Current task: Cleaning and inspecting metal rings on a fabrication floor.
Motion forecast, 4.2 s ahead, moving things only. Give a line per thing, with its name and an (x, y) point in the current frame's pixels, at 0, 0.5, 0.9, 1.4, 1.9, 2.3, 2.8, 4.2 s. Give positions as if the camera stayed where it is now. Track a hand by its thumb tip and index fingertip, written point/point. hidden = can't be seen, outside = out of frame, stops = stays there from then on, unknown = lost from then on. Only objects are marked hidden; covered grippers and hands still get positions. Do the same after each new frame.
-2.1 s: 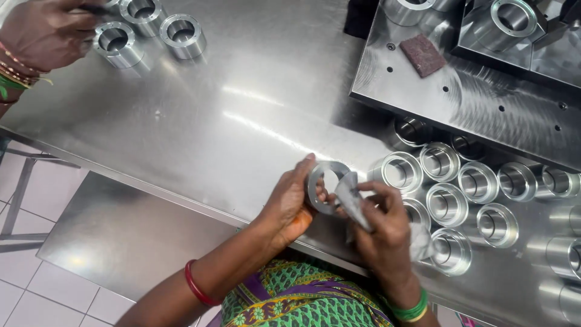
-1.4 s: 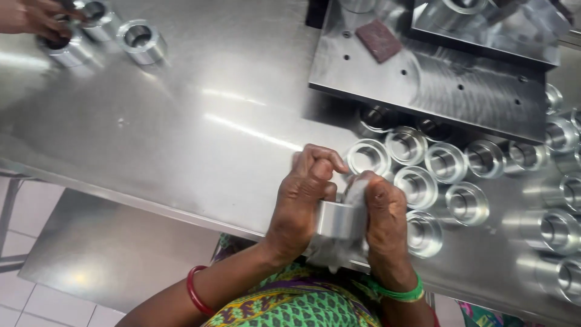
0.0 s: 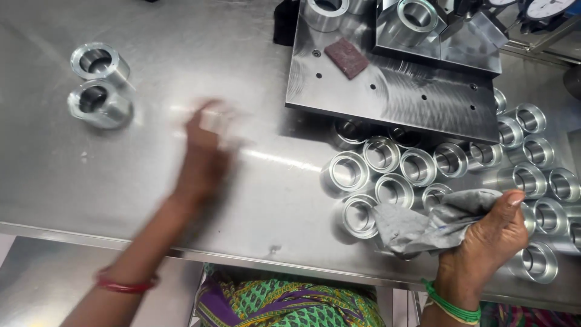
grey wiping cloth: (436, 221) (372, 193) (287, 203) (297, 252) (300, 230) (367, 203) (452, 234) (301, 216)
steel ring: (348, 173) (318, 178) (298, 188) (283, 217) (284, 196) (241, 162) (30, 64) (30, 64)
steel ring: (360, 216) (360, 216) (360, 216) (360, 216) (360, 216) (360, 216) (363, 217) (271, 199)
left hand: (240, 154)/(243, 139) (314, 171)/(311, 172) (267, 161)/(286, 177) (248, 163)/(284, 175) (256, 155)/(289, 164) (266, 169)/(250, 145) (337, 252)/(340, 227) (273, 155)/(293, 164)
right hand: (521, 195)/(472, 207) (364, 195)/(367, 181) (281, 217)/(285, 199) (320, 170)/(299, 194) (334, 161)/(309, 183) (422, 183)/(404, 191) (518, 214)/(494, 217) (300, 165)/(288, 169)

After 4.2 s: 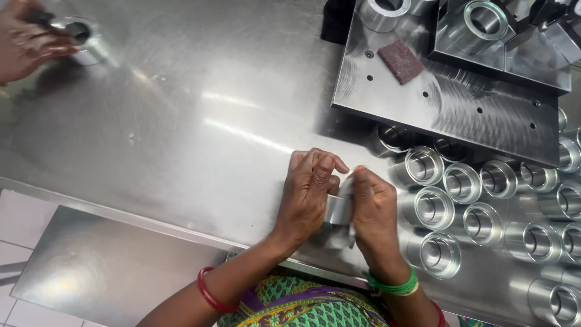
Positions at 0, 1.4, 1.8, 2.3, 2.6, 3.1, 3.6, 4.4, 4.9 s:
grey wiping cloth: (345, 223) (483, 223) (495, 262) (391, 177) (355, 176) (442, 235) (374, 215) (297, 180) (346, 182)
steel ring: (338, 210) hidden (111, 80) (111, 80) (111, 80) (111, 80) hidden hidden hidden
steel ring: (423, 166) (419, 168) (376, 160) (298, 141) (293, 153) (292, 147) (255, 155) (276, 180) (321, 200)
steel ring: (433, 208) hidden hidden (294, 183) (297, 210) stops
steel ring: (462, 183) hidden hidden (346, 158) (343, 161) (337, 165) stops
steel ring: (394, 137) (394, 137) (394, 137) (336, 120) (329, 127) stops
steel ring: (482, 224) (482, 224) (431, 217) (351, 210) (341, 221) stops
steel ring: (497, 179) (515, 187) (437, 173) (382, 177) (379, 184) stops
left hand: (328, 159)/(342, 169) (501, 202)/(498, 179) (452, 182)/(445, 148) (360, 173)/(357, 141) (342, 191)/(323, 163) (320, 175)/(315, 165) (277, 162)/(261, 165) (264, 155)/(290, 162) (300, 163)/(310, 179)
right hand: (350, 171)/(334, 172) (472, 223)/(490, 213) (440, 202)/(452, 185) (379, 183)/(387, 165) (372, 181)/(377, 158) (408, 244)/(394, 213) (365, 198)/(367, 179) (286, 203)/(288, 183) (343, 177)/(337, 169)

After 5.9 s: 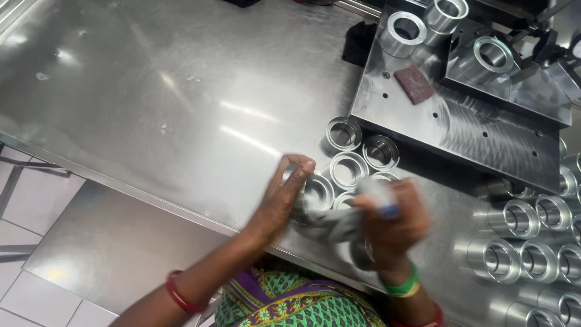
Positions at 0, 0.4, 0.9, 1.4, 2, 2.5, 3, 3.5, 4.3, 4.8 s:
grey wiping cloth: (354, 213) (428, 213) (338, 202) (370, 198) (336, 226) (357, 195) (436, 216) (400, 204) (356, 186) (329, 231)
steel ring: (295, 182) (171, 43) stops
steel ring: (315, 193) (315, 193) (313, 195) (331, 206) (330, 197) (300, 174) (248, 98) (214, 45) stops
steel ring: (349, 170) (349, 170) (349, 170) (349, 170) (349, 170) (349, 170) (349, 170) (323, 165) (332, 201) (325, 202)
left hand: (306, 166)/(309, 168) (278, 141)/(271, 111) (298, 166)/(307, 181) (306, 172)/(313, 191) (301, 162)/(331, 164) (272, 141)/(325, 145) (261, 120)/(259, 92) (335, 185)/(327, 174) (320, 164)/(331, 186) (302, 151)/(329, 171)
right hand: (360, 194)/(380, 193) (479, 184)/(458, 204) (325, 209)/(333, 196) (355, 188)/(355, 181) (373, 159)/(338, 179) (341, 196)/(362, 182) (470, 217)/(470, 218) (402, 188)/(402, 185) (354, 177)/(348, 181) (374, 165)/(340, 188)

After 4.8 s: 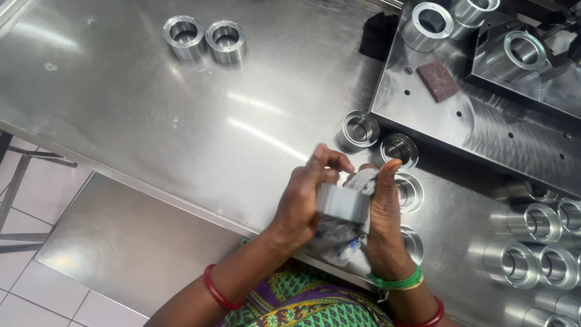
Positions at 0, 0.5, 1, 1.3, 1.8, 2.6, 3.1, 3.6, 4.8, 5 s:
grey wiping cloth: (343, 232) (409, 204) (461, 219) (391, 191) (342, 191) (373, 228) (391, 226) (455, 229) (376, 231) (385, 226)
steel ring: (343, 203) (312, 161) (245, 67) stops
steel ring: (360, 130) (360, 130) (358, 129) (340, 174) (329, 190) (378, 211) (333, 175) (225, 100) stops
steel ring: (361, 210) (361, 210) (361, 210) (361, 210) (361, 210) (361, 210) (361, 210) (361, 210) (371, 228) (381, 216)
left hand: (318, 149)/(345, 170) (321, 152)/(332, 149) (357, 166)/(356, 139) (341, 146)/(341, 161) (312, 155)/(337, 171) (362, 155)/(379, 174) (340, 166)/(342, 172) (326, 215)/(334, 200) (348, 174)/(362, 189) (372, 172)/(374, 175)
right hand: (393, 165)/(356, 187) (435, 208)/(444, 192) (498, 209)/(485, 215) (378, 193)/(385, 180) (330, 195)/(340, 181) (409, 173)/(375, 184) (411, 209)/(429, 209) (502, 212)/(490, 216) (386, 188)/(370, 206) (407, 181)/(385, 194)

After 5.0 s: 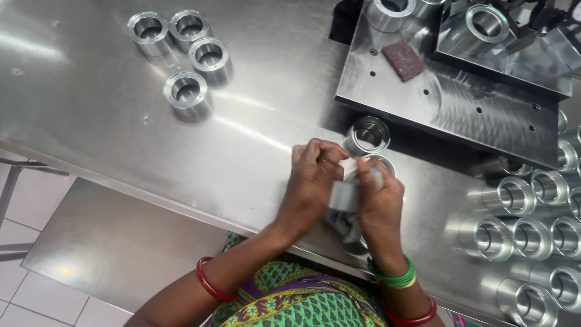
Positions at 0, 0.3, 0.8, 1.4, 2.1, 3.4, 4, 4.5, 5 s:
grey wiping cloth: (356, 207) (344, 233) (362, 197) (372, 216) (355, 174) (373, 180) (433, 191) (447, 229) (412, 185)
steel ring: (343, 196) (353, 195) (326, 169) (157, 88) stops
steel ring: (377, 169) (377, 169) (377, 169) (377, 169) (368, 178) (334, 190) (312, 131) (219, 82) (203, 83)
steel ring: (369, 135) (369, 135) (369, 135) (369, 135) (369, 135) (369, 135) (369, 135) (369, 135) (351, 153)
left hand: (336, 153)/(343, 157) (330, 142)/(358, 167) (335, 165)/(336, 154) (311, 167)/(314, 144) (341, 162)/(355, 171) (324, 151)/(325, 152) (333, 152)/(322, 121) (253, 108)/(239, 82) (365, 171)/(353, 161)
right hand: (373, 160)/(356, 175) (392, 158)/(356, 168) (354, 187)/(371, 186) (363, 227)/(367, 222) (345, 185)/(358, 165) (358, 175)/(366, 180) (463, 156)/(454, 166) (494, 214)/(479, 218) (412, 182)/(415, 172)

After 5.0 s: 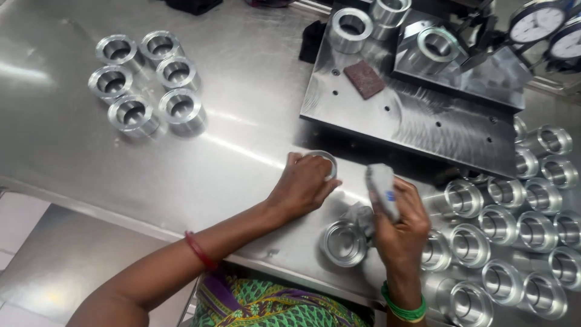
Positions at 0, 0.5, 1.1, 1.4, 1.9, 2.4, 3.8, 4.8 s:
grey wiping cloth: (379, 195) (293, 186) (343, 191) (341, 221) (414, 210) (421, 215) (321, 206) (329, 189)
steel ring: (320, 168) (272, 189) (319, 202) (330, 199) (263, 176) (194, 135) stops
steel ring: (345, 243) (345, 243) (345, 243) (345, 243) (345, 243) (346, 243) (295, 204) (294, 201)
left hand: (338, 184)/(327, 175) (264, 164)/(287, 178) (314, 165)/(322, 162) (307, 155)/(334, 172) (292, 185)/(277, 163) (350, 264)/(350, 245) (277, 157)/(306, 166) (271, 168)/(297, 174)
right hand: (379, 193)/(381, 183) (281, 205)/(291, 186) (352, 174)/(330, 198) (387, 184)/(346, 187) (457, 205)/(442, 229) (423, 200)/(429, 200) (334, 165)/(321, 190) (351, 184)/(330, 199)

